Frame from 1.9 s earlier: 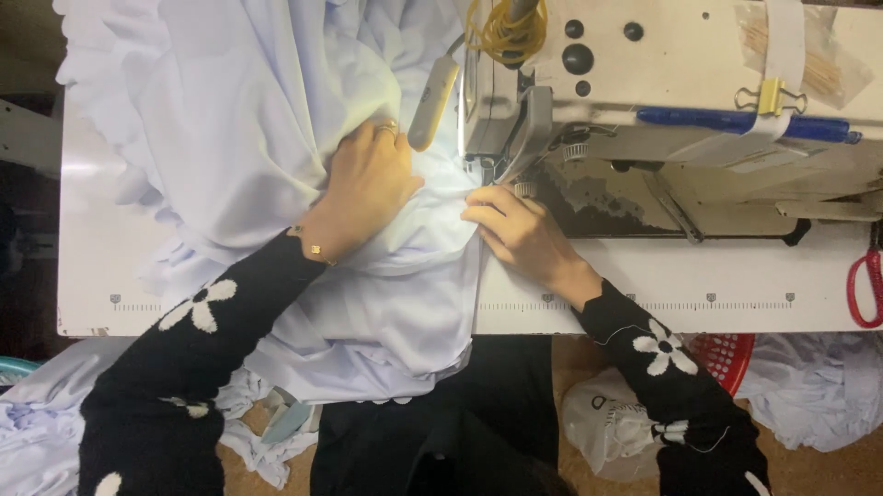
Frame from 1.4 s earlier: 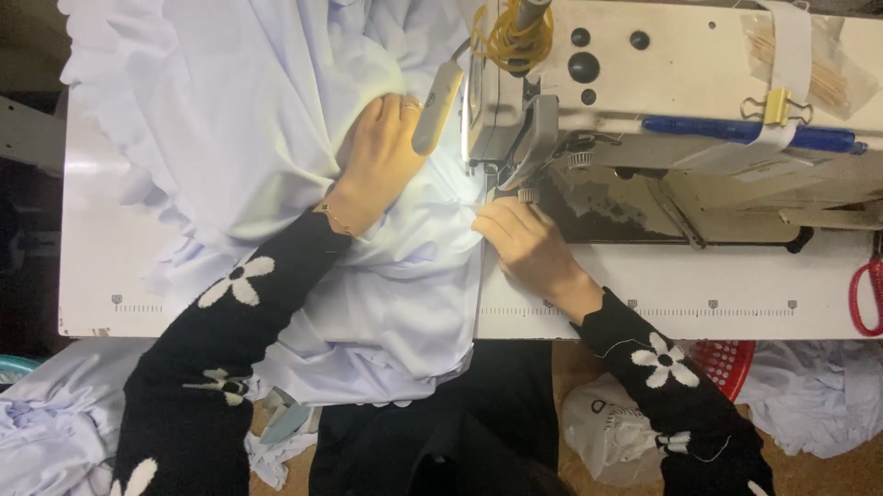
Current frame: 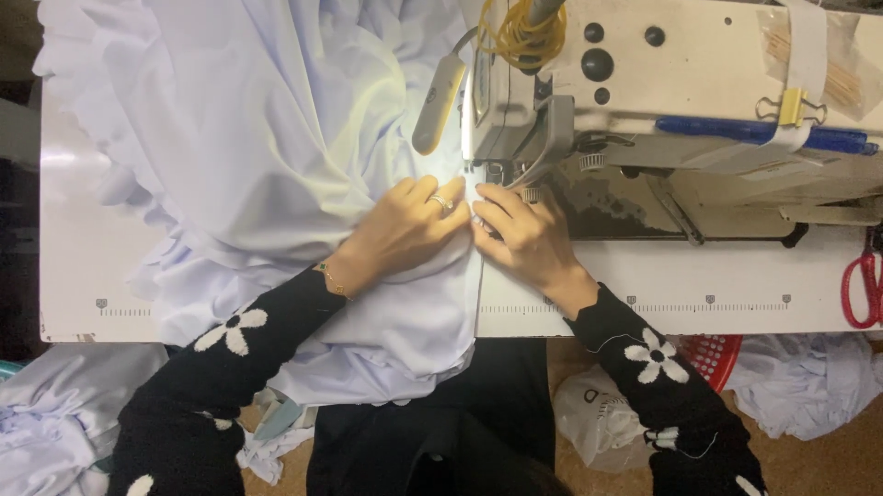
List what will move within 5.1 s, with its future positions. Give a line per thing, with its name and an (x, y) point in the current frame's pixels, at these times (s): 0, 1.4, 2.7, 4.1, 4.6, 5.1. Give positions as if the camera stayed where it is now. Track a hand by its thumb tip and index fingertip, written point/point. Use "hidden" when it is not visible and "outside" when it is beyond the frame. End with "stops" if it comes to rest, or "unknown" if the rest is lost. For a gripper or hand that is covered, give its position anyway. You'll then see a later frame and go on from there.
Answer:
white fabric garment: (304, 186) (304, 195) (303, 182) (309, 204) (322, 229) (323, 290)
left hand: (462, 213)/(463, 203) (411, 210)/(409, 192) (463, 184)/(457, 194) (382, 333)/(387, 319) (384, 408)/(359, 360) (380, 383)/(385, 320)
right hand: (472, 220)/(476, 211) (476, 212)/(471, 209) (478, 209)/(474, 209) (441, 379)/(433, 376) (421, 369)/(417, 371) outside/(514, 494)

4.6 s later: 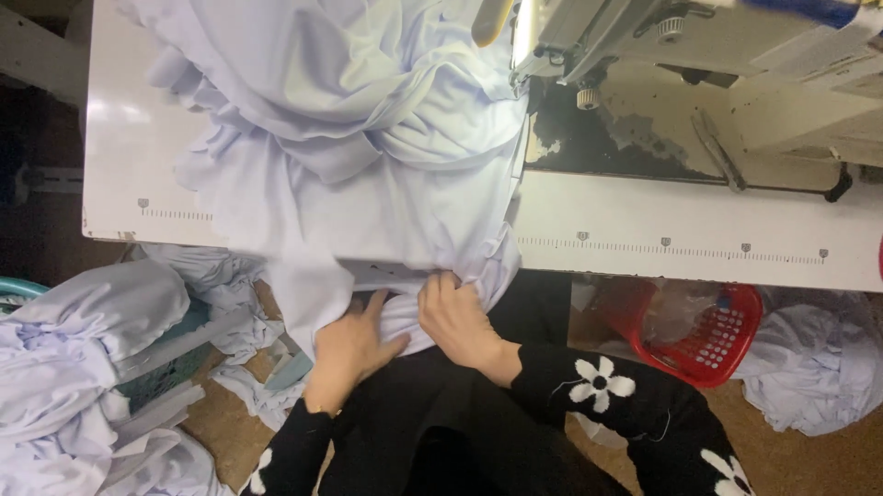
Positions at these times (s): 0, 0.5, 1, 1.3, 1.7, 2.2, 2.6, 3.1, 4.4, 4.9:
white fabric garment: (359, 152) (372, 176) (354, 137) (353, 125) (355, 105) (361, 90) (362, 88) (367, 92) (357, 95) (367, 84)
left hand: (407, 336)/(385, 290) (415, 289)/(423, 228) (310, 86)/(298, 118) (472, 180)/(444, 190) (436, 167)/(427, 164) (425, 128)/(414, 116) (449, 133)/(437, 120) (505, 189)/(506, 184) (478, 68)/(474, 74) (467, 18)/(472, 16)
right hand: (446, 299)/(443, 300) (576, 405)/(551, 379) (505, 333)/(482, 343) (506, 283)/(499, 309) (488, 290)/(494, 311) (513, 209)/(513, 188) (499, 229)/(505, 188) (501, 229)/(517, 196) (489, 233)/(508, 202) (495, 229)/(511, 201)

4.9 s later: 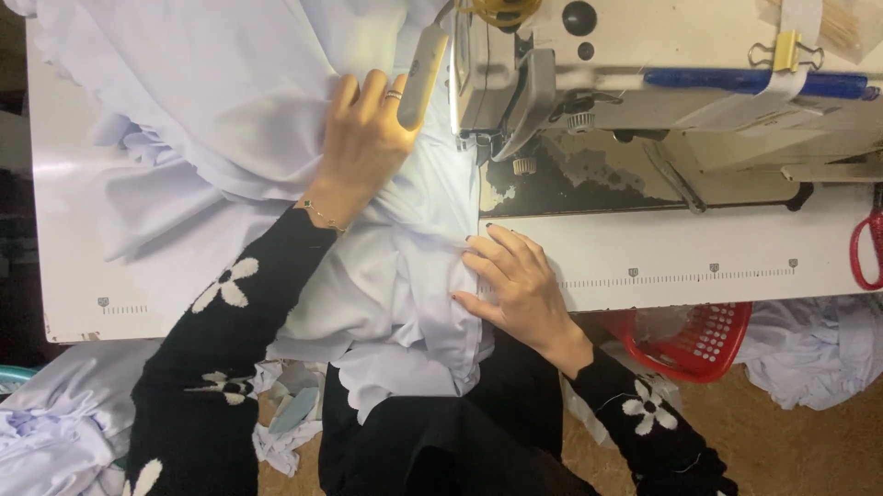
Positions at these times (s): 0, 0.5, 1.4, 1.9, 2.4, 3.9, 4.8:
white fabric garment: (304, 172) (299, 170) (297, 165) (294, 180) (293, 183) (264, 192) (266, 190)
left hand: (397, 92)/(400, 91) (387, 115)/(390, 133) (407, 103)/(404, 125) (263, 169)/(266, 129) unknown
right hand: (456, 290)/(468, 262) (454, 295)/(465, 258) (461, 264)/(470, 238) (404, 218)/(391, 207) (426, 186)/(412, 182) (440, 354)/(452, 350) (447, 299)/(446, 262)

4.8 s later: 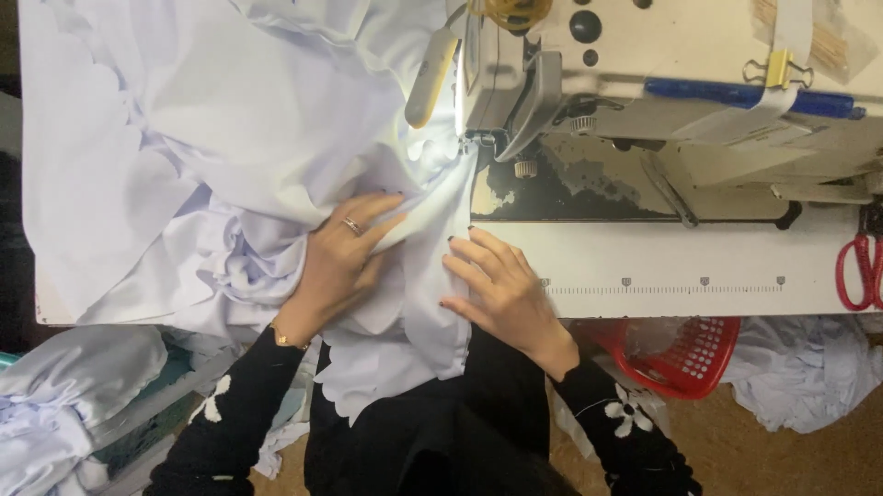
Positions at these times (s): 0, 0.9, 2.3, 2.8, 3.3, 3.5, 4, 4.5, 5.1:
white fabric garment: (269, 179) (283, 174) (283, 171) (273, 205) (267, 243) (267, 218) (275, 216) (277, 193) (287, 196)
left hand: (396, 237)/(407, 223) (468, 258)/(460, 257) (411, 272)/(400, 218) (345, 264)/(341, 242) (300, 263)/(301, 257) (392, 293)/(373, 296) (394, 275)/(384, 289) (455, 293)/(474, 270) (364, 198)/(358, 194)
right hand: (442, 297)/(444, 260) (450, 302)/(473, 272) (451, 297)/(457, 261) (411, 364)/(413, 328) (398, 456)/(440, 444) (465, 352)/(456, 356) (468, 345)/(469, 364) (464, 344)/(471, 366) (459, 311)/(462, 282)

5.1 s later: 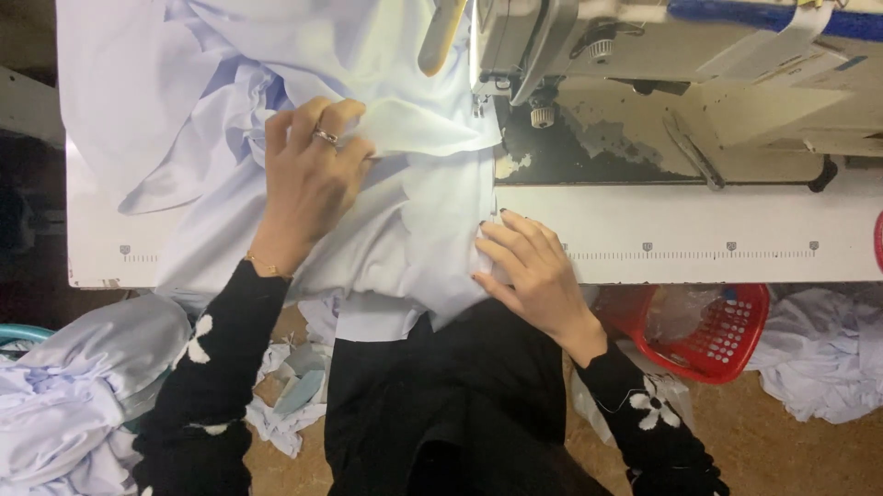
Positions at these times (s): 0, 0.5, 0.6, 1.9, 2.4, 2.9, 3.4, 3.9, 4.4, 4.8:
white fabric garment: (304, 152) (307, 131) (309, 130) (301, 125) (311, 130) (314, 131) (316, 127) (317, 122) (322, 131) (324, 130)
left hand: (380, 155)/(374, 150) (457, 194)/(454, 189) (471, 189)/(467, 191) (479, 176)/(482, 141) (371, 139)/(370, 106) (472, 231)/(463, 195) (486, 206)/(481, 202) (479, 180)/(470, 177) (457, 178)/(468, 154) (469, 237)/(474, 226)
right hand: (474, 272)/(477, 242) (474, 270)/(483, 234) (471, 270)/(481, 233) (462, 233)/(486, 203) (475, 222)/(486, 203) (472, 242)/(482, 233) (472, 245)/(488, 238) (468, 224)/(484, 213) (487, 218)/(495, 192) (481, 239)/(485, 211)

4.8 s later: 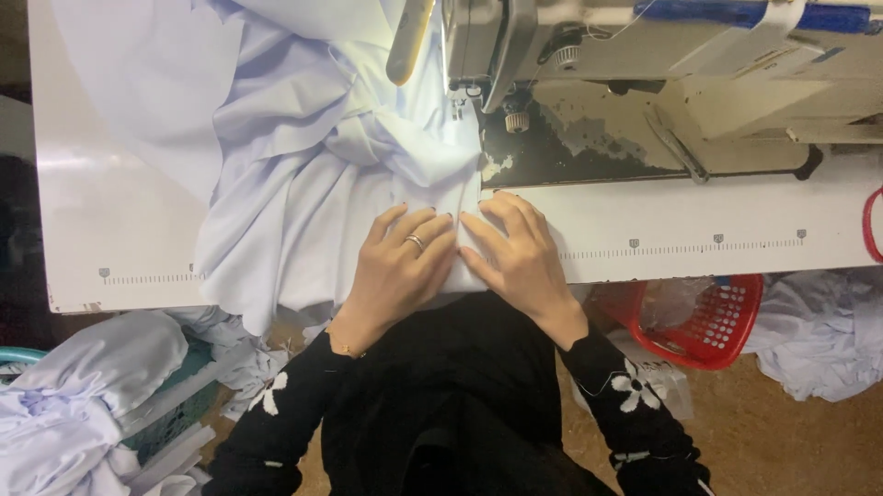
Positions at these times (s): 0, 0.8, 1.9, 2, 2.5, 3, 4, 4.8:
white fabric garment: (297, 145) (319, 131) (306, 138) (305, 136) (303, 136) (291, 142) (287, 151) (288, 153)
metal thread snips: (676, 145) (676, 145) (496, 187) (504, 186) (515, 186) (506, 171) (478, 176) (475, 174)
left hand: (451, 246)/(456, 234) (371, 148)/(412, 142) (437, 188)/(434, 164) (428, 178)/(430, 157) (436, 149)/(438, 169) (466, 182)/(464, 164) (467, 190)/(461, 162) (467, 190)/(460, 162)
right hand: (464, 246)/(467, 218) (652, 178)/(658, 156) (463, 183)/(475, 196) (476, 180)/(477, 193) (497, 183)/(493, 198) (500, 169)/(501, 160) (477, 181)/(487, 175) (475, 176)/(493, 177)

